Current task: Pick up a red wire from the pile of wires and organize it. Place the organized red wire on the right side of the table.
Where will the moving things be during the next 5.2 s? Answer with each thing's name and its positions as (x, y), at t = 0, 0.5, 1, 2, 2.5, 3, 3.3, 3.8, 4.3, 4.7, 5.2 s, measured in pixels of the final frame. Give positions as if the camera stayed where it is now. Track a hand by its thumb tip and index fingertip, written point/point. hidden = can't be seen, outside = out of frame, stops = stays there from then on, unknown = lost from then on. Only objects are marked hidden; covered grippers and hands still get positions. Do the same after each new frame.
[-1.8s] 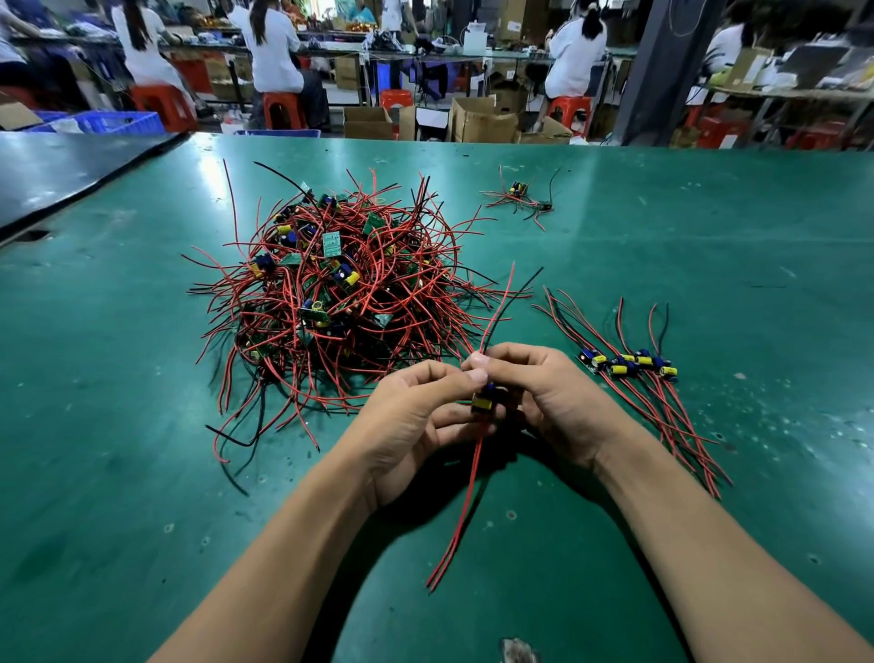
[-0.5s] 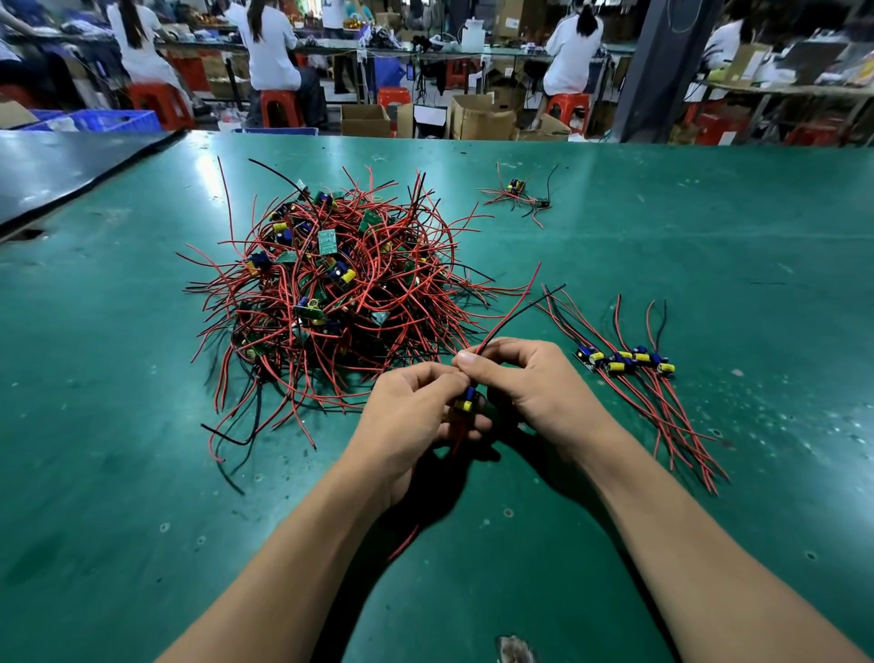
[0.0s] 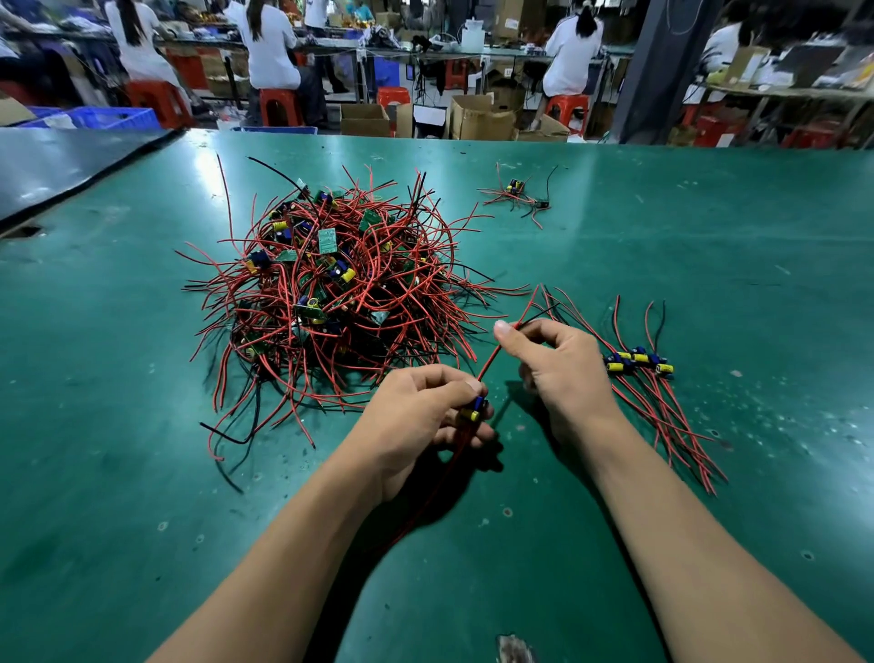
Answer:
small circuit board with red wires: (477, 409) (460, 413) (456, 410) (462, 413) (473, 389) (473, 371) (528, 357) (511, 377) (543, 373) (568, 370) (596, 366)
left hand: (475, 390)/(480, 395) (466, 382)/(475, 396) (469, 381)/(469, 393) (470, 368)/(481, 394) (401, 317)/(474, 359) (394, 311)/(470, 332) (397, 313)/(469, 331) (399, 317)/(471, 353) (410, 326)/(462, 357) (387, 330)/(390, 342) (325, 305)/(358, 323)
right hand: (491, 321)/(507, 352) (455, 356)/(444, 376) (471, 332)/(459, 363) (556, 287)/(511, 328) (561, 283)/(496, 338) (466, 348)/(485, 359) (515, 335)/(520, 344) (484, 363)/(488, 359) (508, 352)/(519, 358) (511, 358)/(523, 357) (473, 366)/(476, 369)

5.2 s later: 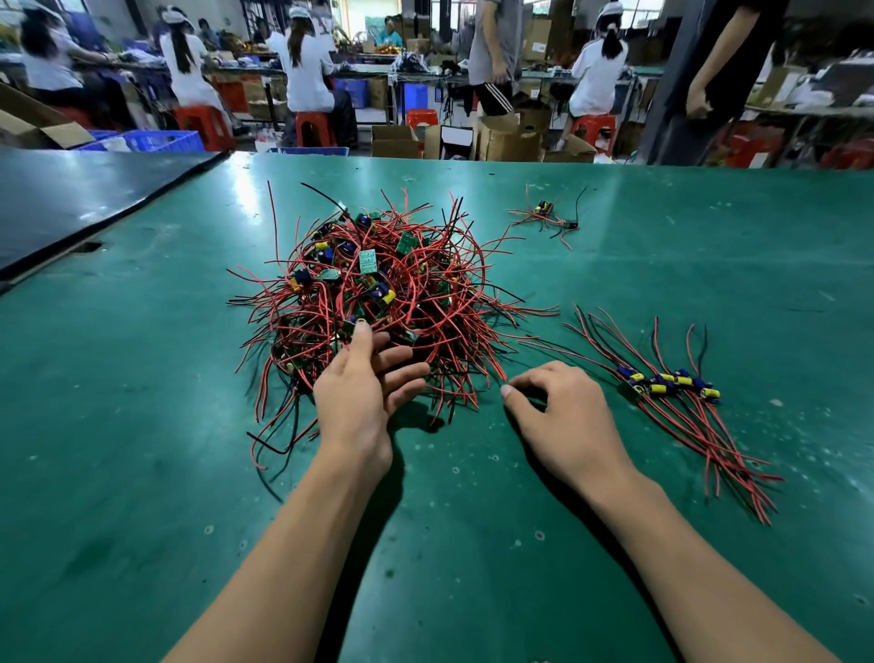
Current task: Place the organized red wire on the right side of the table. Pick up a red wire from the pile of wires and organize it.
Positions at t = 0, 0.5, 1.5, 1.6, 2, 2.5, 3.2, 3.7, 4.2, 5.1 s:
small circuit board with red wires: (407, 336) (452, 357) (532, 385) (518, 389) (503, 379) (504, 387) (508, 395) (504, 406) (508, 417) (492, 424)
left hand: (365, 322)/(394, 340) (474, 354)/(490, 390) (499, 372)/(511, 386) (497, 367)/(509, 375) (485, 357)/(507, 367) (518, 405)/(510, 374) (502, 388)/(513, 388) (499, 396)/(507, 389) (512, 402)/(519, 408) (505, 404)/(511, 416)
right hand: (505, 386)/(506, 389) (513, 369)/(510, 381) (523, 355)/(499, 365) (511, 362)/(489, 370) (502, 354)/(494, 364) (505, 361)/(495, 358) (508, 354)/(495, 363) (500, 364)/(502, 369) (501, 367)/(505, 376) (535, 340)/(547, 354)

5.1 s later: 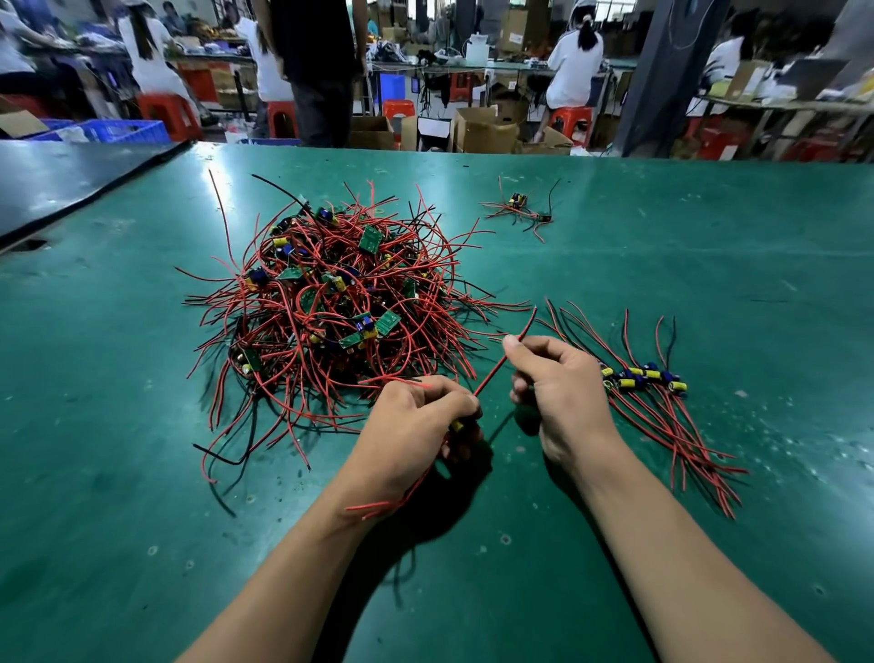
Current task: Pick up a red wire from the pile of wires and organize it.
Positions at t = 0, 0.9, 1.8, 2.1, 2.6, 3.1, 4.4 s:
small circuit board with red wires: (460, 425) (458, 423) (453, 430) (451, 420) (460, 366) (478, 363) (476, 422)
left hand: (471, 406)/(477, 417) (467, 394)/(476, 414) (469, 395)/(473, 419) (467, 382)/(481, 398) (456, 362)/(454, 356) (464, 377)/(468, 368) (476, 401)/(491, 413)
right hand: (503, 337)/(515, 352) (463, 370)/(462, 378) (534, 323)/(543, 355) (533, 309)/(507, 342) (442, 412)/(462, 410) (484, 360)/(472, 371) (464, 380)/(480, 380)

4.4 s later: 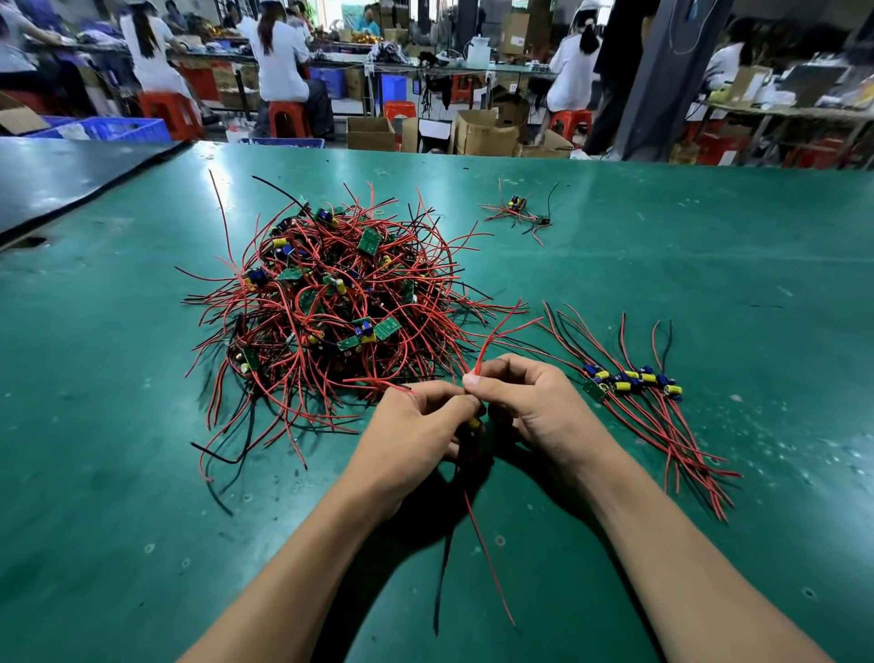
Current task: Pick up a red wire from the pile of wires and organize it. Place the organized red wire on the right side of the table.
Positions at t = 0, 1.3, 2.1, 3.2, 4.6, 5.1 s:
small circuit board with red wires: (471, 424) (458, 442) (463, 445) (460, 440) (473, 409) (552, 360)
left hand: (472, 402)/(487, 414) (474, 412)/(475, 430) (479, 418)/(481, 435) (477, 410)/(486, 424) (434, 352)/(478, 371) (458, 368)/(484, 385)
right hand: (460, 382)/(476, 382) (469, 378)/(465, 392) (508, 359)/(493, 352) (485, 371)/(476, 375) (459, 379)/(484, 391) (540, 358)/(543, 352)

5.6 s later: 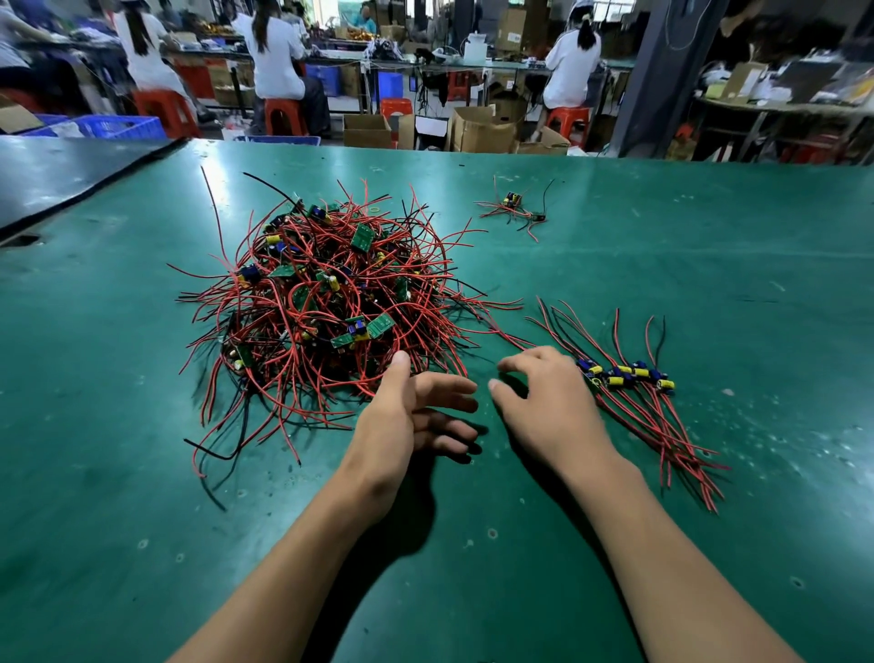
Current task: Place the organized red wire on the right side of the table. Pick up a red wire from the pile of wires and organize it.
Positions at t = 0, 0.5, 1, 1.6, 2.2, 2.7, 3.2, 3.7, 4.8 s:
small circuit board with red wires: (561, 361) (577, 368) stops
small circuit board with red wires: (380, 325) (382, 327) (389, 353) (467, 335) (463, 380) (468, 387) (491, 375) (480, 415) (450, 417)
left hand: (405, 352)/(477, 397) (434, 355)/(480, 441) (474, 418)/(444, 504) (487, 465)/(492, 391) (457, 372)/(484, 367) (467, 376)/(463, 377) (469, 408)/(489, 376) (482, 396)/(485, 406) (460, 395)/(470, 396)
right hand: (493, 379)/(500, 368) (454, 385)/(456, 361) (416, 422)/(378, 396) (537, 308)/(524, 313) (508, 327)/(505, 341) (463, 359)/(451, 365) (497, 327)/(489, 351) (465, 345)/(470, 377) (460, 365)/(454, 377)

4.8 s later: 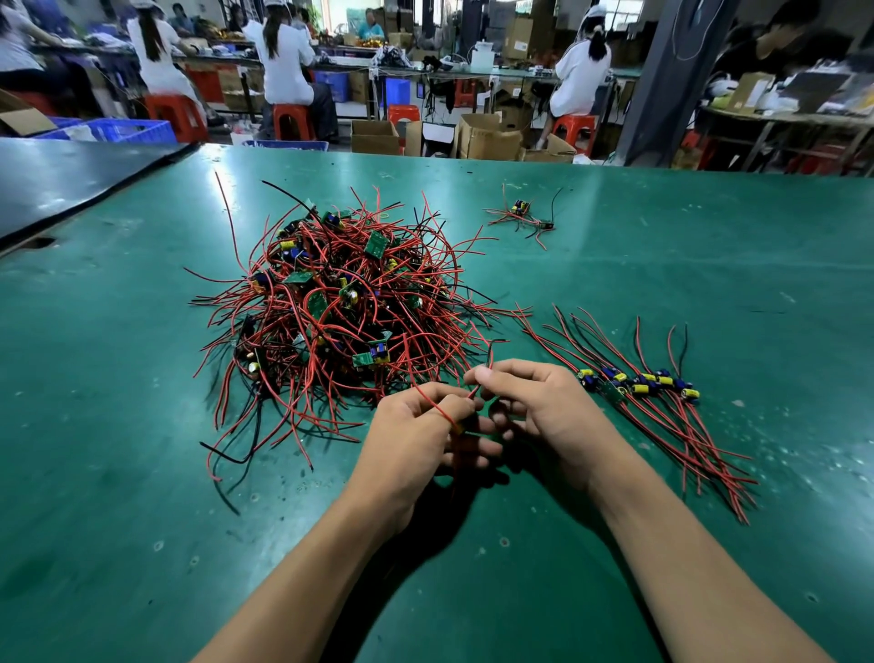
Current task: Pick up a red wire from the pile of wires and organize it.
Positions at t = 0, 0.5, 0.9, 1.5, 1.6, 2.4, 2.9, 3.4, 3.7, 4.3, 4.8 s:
left hand: (470, 403)/(480, 404) (472, 398)/(483, 400) (474, 403)/(494, 413) (471, 409)/(485, 424) (474, 410)/(487, 428) (477, 410)/(491, 421) (471, 407)/(477, 418) (473, 415)/(480, 424) (474, 415)/(481, 425) (476, 419)/(481, 430) (470, 417)/(474, 430)
right hand: (471, 373)/(464, 384) (468, 383)/(467, 377) (465, 390)/(458, 386) (479, 366)/(482, 374) (489, 354)/(495, 365) (465, 396)/(452, 400) (477, 365)/(479, 375) (526, 334)/(525, 354) (538, 335)/(531, 357) (532, 341)/(538, 357) (545, 320)/(527, 347)

